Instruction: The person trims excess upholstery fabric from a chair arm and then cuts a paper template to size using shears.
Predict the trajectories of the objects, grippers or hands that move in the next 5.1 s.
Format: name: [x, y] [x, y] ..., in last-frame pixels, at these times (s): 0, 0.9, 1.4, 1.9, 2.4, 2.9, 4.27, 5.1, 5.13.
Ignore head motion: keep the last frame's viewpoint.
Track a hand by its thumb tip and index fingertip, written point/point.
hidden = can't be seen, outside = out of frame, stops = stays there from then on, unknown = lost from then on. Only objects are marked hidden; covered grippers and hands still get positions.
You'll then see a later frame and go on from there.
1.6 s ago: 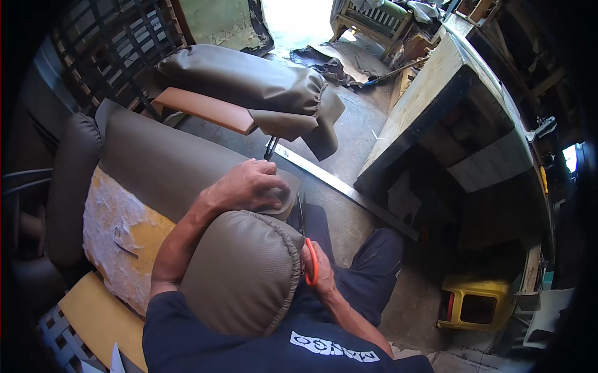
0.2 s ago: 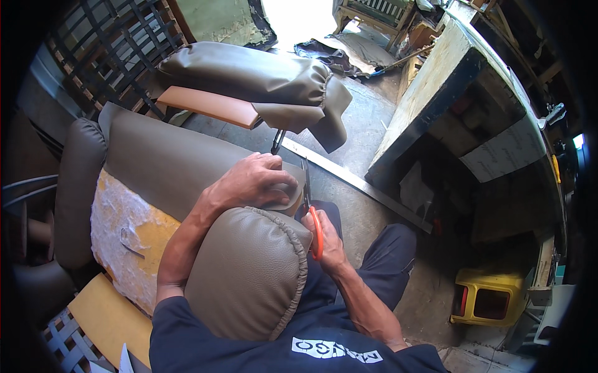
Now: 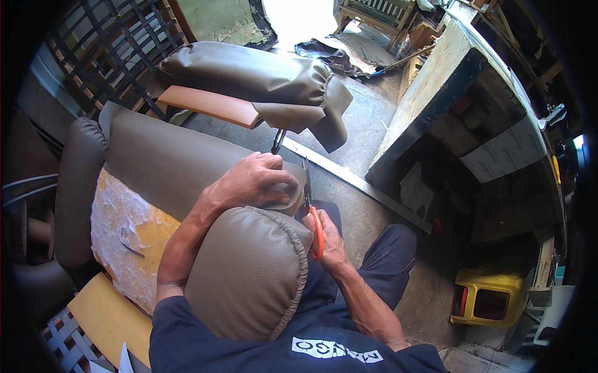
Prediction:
orange-handled shears: [312, 211] [342, 203] [322, 214] [313, 194] [296, 165] [290, 158] [341, 176] [358, 226] [353, 227]
brown vinyl panel with white printed backing: [186, 162] [181, 159] [184, 161] [174, 157] [160, 159] [155, 158] [165, 161] [190, 160] [191, 162]
right hand: [306, 214]/[305, 223] [339, 210]/[341, 218] [316, 222]/[315, 228] [300, 210]/[318, 199] [281, 181]/[304, 166] [275, 181]/[300, 167] [340, 204]/[354, 175] [352, 233]/[357, 241] [347, 234]/[351, 242]

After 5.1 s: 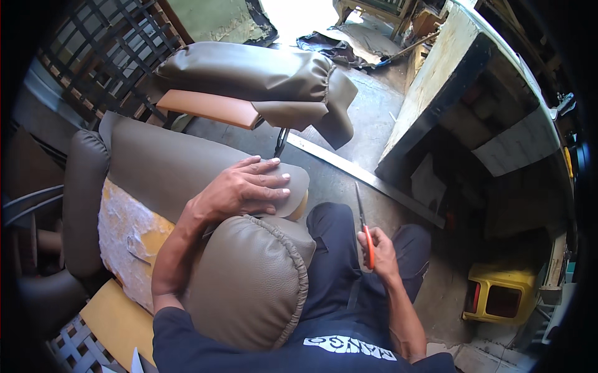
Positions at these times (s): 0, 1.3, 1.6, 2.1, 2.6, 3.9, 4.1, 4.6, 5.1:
orange-handled shears: [365, 227] [364, 222] [361, 224] [363, 206] [382, 186] [444, 146] [478, 177] [455, 230] [458, 229]
brown vinyl panel with white printed backing: [192, 168] [206, 173] [212, 175] [219, 160] [191, 152] [176, 99] [307, 169] [365, 270] [397, 274]
left hand: [274, 214]/[287, 196] [231, 228]/[242, 218] [228, 232]/[242, 223] [254, 206]/[266, 195] [286, 194]/[287, 188] [291, 159]/[306, 138] [494, 269]/[501, 249] [463, 294]/[464, 290] [436, 293]/[439, 290]
right hand: [359, 234]/[364, 241] [364, 228]/[375, 235] [362, 239]/[372, 236] [360, 219]/[366, 226] [364, 238]/[365, 247] [430, 215]/[436, 219] [459, 215]/[461, 218] [455, 234]/[456, 222] [436, 284]/[429, 288]

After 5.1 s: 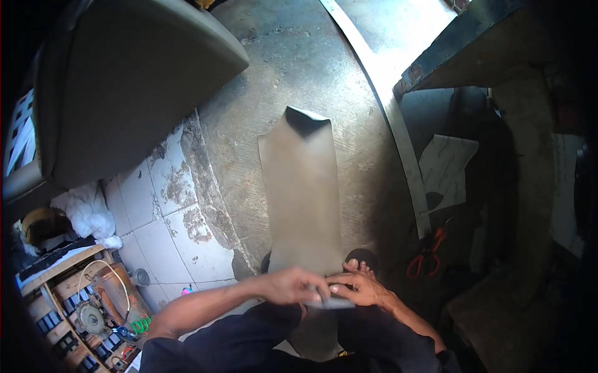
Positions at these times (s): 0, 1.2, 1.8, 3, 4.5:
brown vinyl panel with white printed backing: [304, 219] [300, 164] [299, 163] [300, 163] hidden
left hand: [317, 296]/[325, 295] [272, 195]/[260, 189] [273, 196]/[261, 190] unknown
right hand: [337, 287]/[327, 280] [325, 145]/[331, 144] [324, 146]/[331, 145] [322, 147]/[330, 145] [420, 256]/[433, 253]

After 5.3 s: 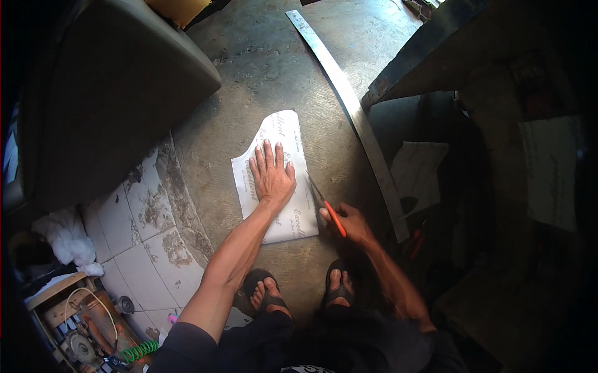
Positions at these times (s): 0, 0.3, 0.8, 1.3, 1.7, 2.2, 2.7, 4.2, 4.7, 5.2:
orange-handled shears: [326, 205] [307, 167] [303, 164] [304, 165] [302, 165] [301, 166] [302, 164] [357, 211] stops
brown vinyl panel with white printed backing: [278, 184] [276, 182] [275, 182] [276, 182] [277, 183] [277, 185] [277, 185] [268, 199] [266, 207] [278, 213]
right hand: [322, 211]/[332, 218] [300, 174]/[312, 187] [294, 168]/[310, 186] [294, 168]/[309, 186] [295, 170]/[308, 184] [299, 168]/[310, 180] [302, 166]/[313, 179] [282, 162]/[280, 160] [320, 210]/[307, 208] [332, 223]/[322, 217]

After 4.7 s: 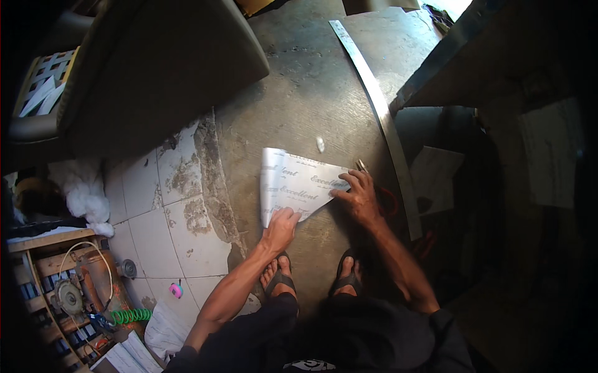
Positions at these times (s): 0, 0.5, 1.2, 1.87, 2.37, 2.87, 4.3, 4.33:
orange-handled shears: [377, 188] [377, 188] [377, 188] [374, 190] [371, 221] [355, 223] [354, 233] [354, 234]
brown vinyl panel with white printed backing: [297, 185] [308, 191] [314, 139] [325, 165] [323, 165] [323, 165] [325, 169] [325, 169]
left hand: [293, 220]/[300, 215] [325, 211]/[331, 191] [348, 120]/[354, 109] [320, 217]/[322, 215] [316, 217]/[320, 211] [317, 219]/[323, 213] [324, 222]/[329, 217] [325, 223]/[330, 218]
right hand: [346, 196]/[335, 191] [356, 208]/[348, 200] [349, 175]/[346, 173] [371, 208]/[377, 199] [385, 229]/[382, 217] [363, 232]/[366, 225] [361, 243]/[368, 239] [360, 244]/[368, 241]

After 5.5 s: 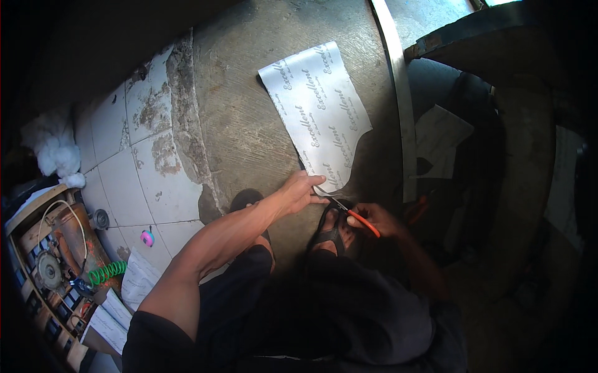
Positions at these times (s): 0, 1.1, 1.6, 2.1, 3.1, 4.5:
orange-handled shears: [349, 212] [345, 220] [341, 213] [339, 208] [336, 202] [331, 197]
left hand: [324, 176]/[329, 174] [323, 171]/[328, 171] [320, 168]/[326, 169] [317, 161]/[321, 163] [316, 158]/[321, 162] [311, 151]/[317, 158]
right hand: [349, 222]/[352, 224] [341, 224]/[345, 231] [338, 219]/[340, 226] [338, 215]/[340, 223] [333, 207]/[335, 216] [326, 202]/[332, 210]

